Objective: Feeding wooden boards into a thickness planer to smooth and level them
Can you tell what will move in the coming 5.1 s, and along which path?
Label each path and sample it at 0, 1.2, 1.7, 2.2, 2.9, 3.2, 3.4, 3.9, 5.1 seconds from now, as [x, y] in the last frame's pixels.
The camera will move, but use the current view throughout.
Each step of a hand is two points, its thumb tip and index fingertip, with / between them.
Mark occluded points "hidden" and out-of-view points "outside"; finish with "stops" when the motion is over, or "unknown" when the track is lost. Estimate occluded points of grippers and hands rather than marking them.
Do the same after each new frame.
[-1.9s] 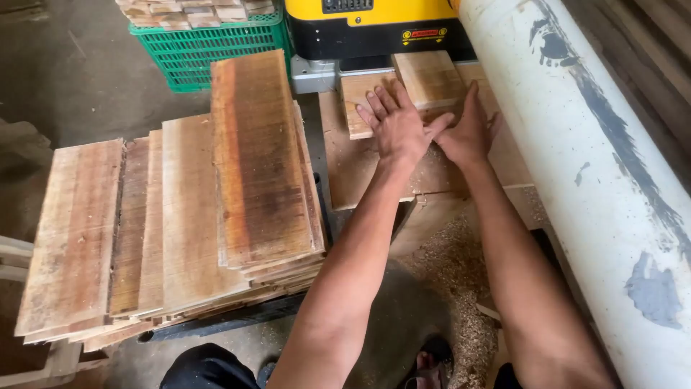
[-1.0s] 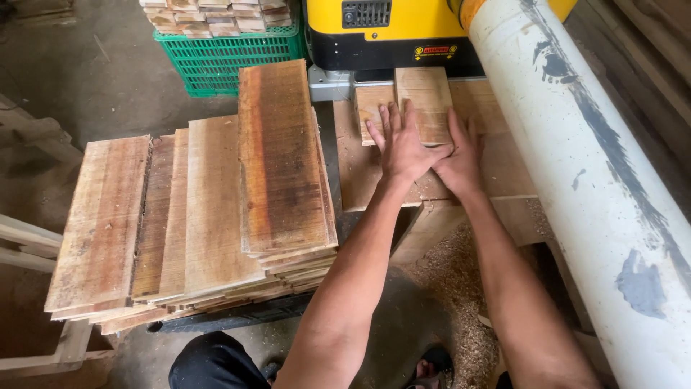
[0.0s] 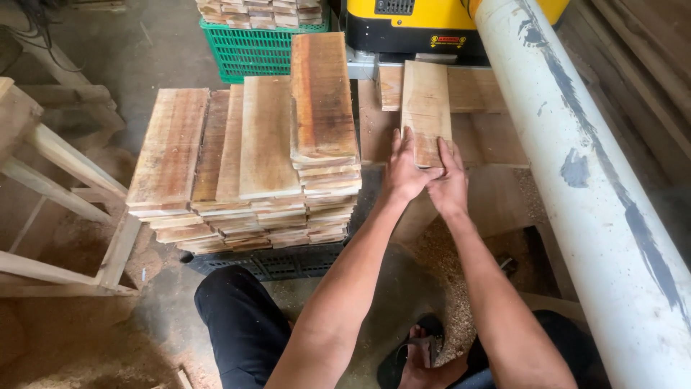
pale wide wooden board: [425, 111] [269, 103] [274, 112] [271, 115] [266, 131] [266, 131] [266, 131] [266, 131] hidden
left hand: [442, 172]/[410, 129] [286, 182]/[240, 139] [274, 176]/[236, 143] [276, 171]/[245, 145] [423, 182]/[420, 163] [444, 115]/[428, 101] [448, 92]/[417, 77] [454, 92]/[427, 53] [444, 85]/[427, 73]
right hand: [418, 174]/[441, 140] [285, 176]/[281, 146] [269, 178]/[269, 157] [280, 189]/[280, 158] [422, 182]/[432, 157] [434, 119]/[455, 104] [444, 95]/[470, 74] [442, 95]/[462, 47] [436, 90]/[440, 68]

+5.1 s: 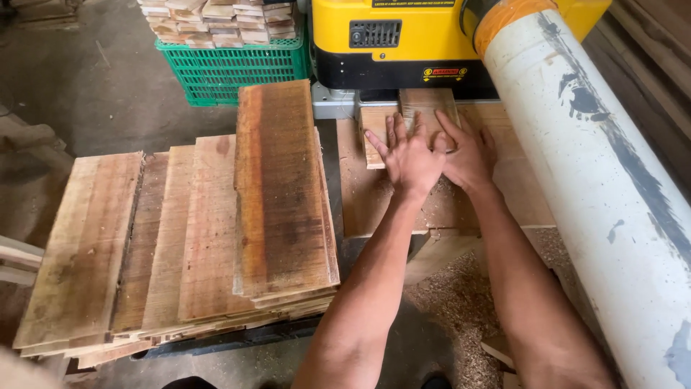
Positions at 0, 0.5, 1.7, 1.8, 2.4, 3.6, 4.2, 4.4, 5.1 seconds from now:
grey-brown streaked wooden board: [429, 111] [430, 119] [426, 152] [426, 159] [427, 201] [222, 197] [163, 210] [200, 212] [213, 222]
left hand: [443, 134]/[420, 115] [441, 147]/[418, 126] [435, 194]/[413, 166] [434, 200]/[413, 172] [436, 259]/[396, 224] [234, 251]/[187, 202] [174, 266]/[142, 234] [207, 263]/[179, 232] [265, 285]/[244, 248]
right hand: [433, 140]/[436, 110] [434, 148]/[438, 119] [414, 203]/[431, 163] [414, 214]/[434, 173] [409, 287]/[436, 237] [215, 305]/[251, 231] [177, 306]/[175, 252] [202, 293]/[212, 264] [273, 276]/[265, 249]

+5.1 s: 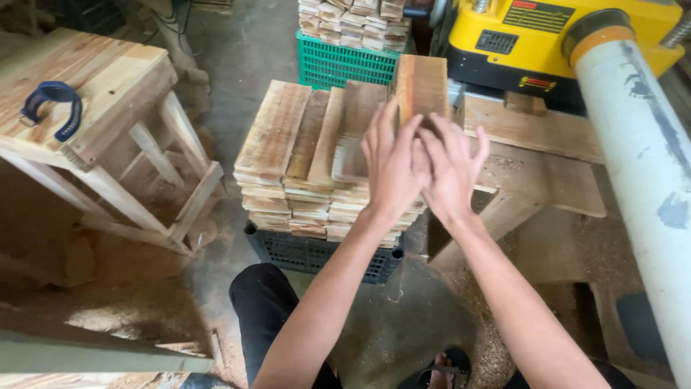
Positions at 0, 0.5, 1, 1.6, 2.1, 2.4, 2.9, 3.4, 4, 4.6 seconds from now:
tan-brown wooden board: [525, 104] [525, 104] [525, 104] [534, 101] [530, 112] [527, 118] [526, 131] [524, 164] [418, 79] [352, 109]
left hand: [418, 146]/[422, 115] [495, 190]/[493, 174] [523, 141]/[500, 123] [549, 148]/[522, 103] [540, 163]/[518, 121] [538, 172]/[516, 128] [534, 200]/[509, 148] [534, 242]/[508, 180] [449, 173]/[407, 102] [376, 184]/[342, 125]
right hand: [420, 147]/[419, 131] [503, 176]/[516, 169] [522, 128]/[565, 125] [521, 122]/[548, 105] [513, 136]/[541, 118] [509, 147]/[539, 128] [501, 164]/[532, 144] [505, 201]/[544, 171] [397, 135]/[436, 86] [340, 146]/[359, 114]

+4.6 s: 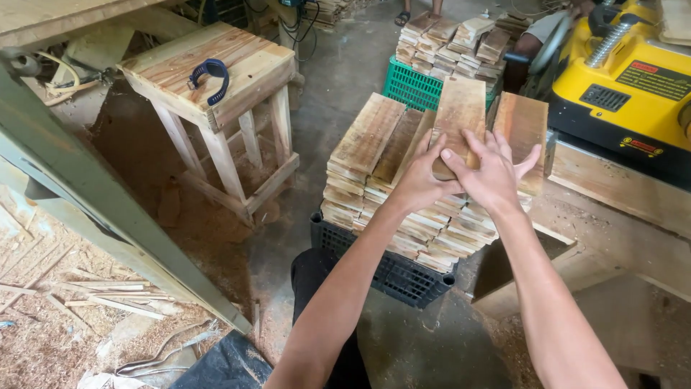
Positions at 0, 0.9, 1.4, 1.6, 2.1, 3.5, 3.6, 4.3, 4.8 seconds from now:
tan-brown wooden board: [459, 124] [459, 142] [453, 151] stops
reddish-brown wooden board: hidden hidden [622, 163] [622, 163] [621, 168] [614, 183] [610, 186] [609, 217] [566, 146]
left hand: [467, 193]/[446, 136] [451, 200]/[455, 168] [582, 250]/[594, 239] [592, 245]/[594, 227] [625, 182]/[586, 166] [614, 220]/[592, 198] [605, 226]/[588, 201] [597, 256]/[577, 218] [560, 194]/[534, 149]
right hand: [442, 152]/[463, 130] [451, 177]/[451, 164] [587, 227]/[593, 223] [598, 232]/[613, 229] [611, 192]/[649, 198] [591, 222]/[617, 204] [588, 225]/[613, 210] [580, 248]/[616, 234] [542, 191]/[578, 166]

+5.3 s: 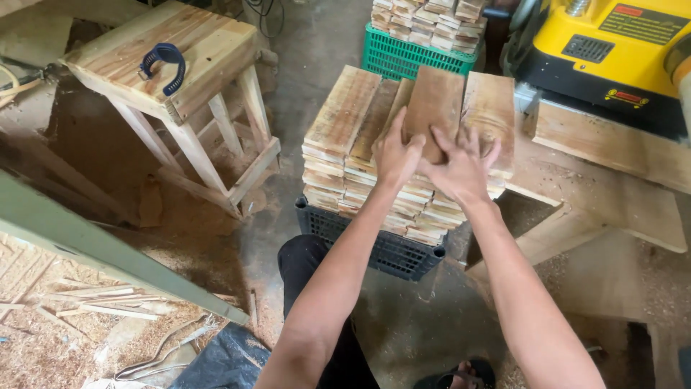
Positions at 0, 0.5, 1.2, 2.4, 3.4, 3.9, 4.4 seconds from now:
narrow orange and cream striped board: hidden [602, 110] [602, 110] [602, 110] [602, 136] [603, 153] [514, 104]
left hand: [421, 136]/[405, 108] [421, 133]/[411, 109] [475, 131]/[473, 118] [574, 185]/[535, 164] [568, 181]/[567, 149] [567, 199]/[571, 168] [496, 153]/[494, 117]
right hand: [413, 155]/[430, 127] [423, 172]/[428, 126] [455, 169]/[460, 149] [566, 180]/[616, 168] [563, 184]/[593, 156] [564, 202]/[594, 181] [493, 163]/[519, 132]

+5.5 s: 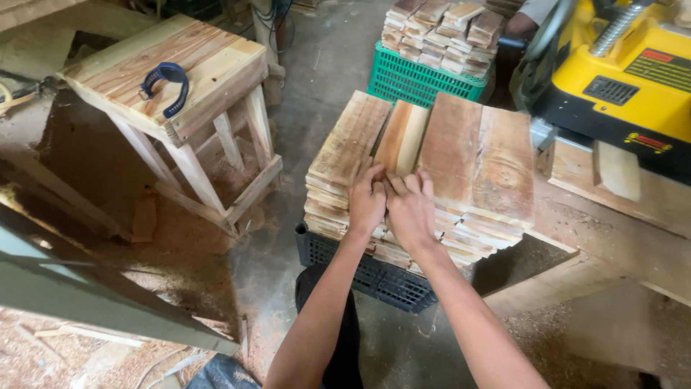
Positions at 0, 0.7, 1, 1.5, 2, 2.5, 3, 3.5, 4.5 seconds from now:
narrow orange and cream striped board: [401, 140] [391, 153] [391, 153] [391, 153] [391, 153] [391, 153] [391, 153] hidden hidden
narrow cream board with brown corner: [617, 171] [617, 171] [617, 171] [624, 184] [620, 190] [621, 205] [449, 137] [393, 152] [406, 148]
left hand: [378, 186]/[384, 166] [609, 265]/[592, 228] [608, 251]/[608, 193] [610, 239]/[610, 184] [586, 247]/[604, 205] [587, 278]/[602, 232] [435, 223]/[450, 174] [368, 221]/[387, 177] [497, 220]/[491, 217]
right hand: [387, 203]/[383, 181] [606, 238]/[658, 232] [610, 219]/[667, 213] [605, 220]/[642, 192] [596, 228]/[629, 206] [591, 261]/[638, 231] [419, 207]/[447, 163] [361, 202]/[385, 175] [533, 198]/[548, 184]

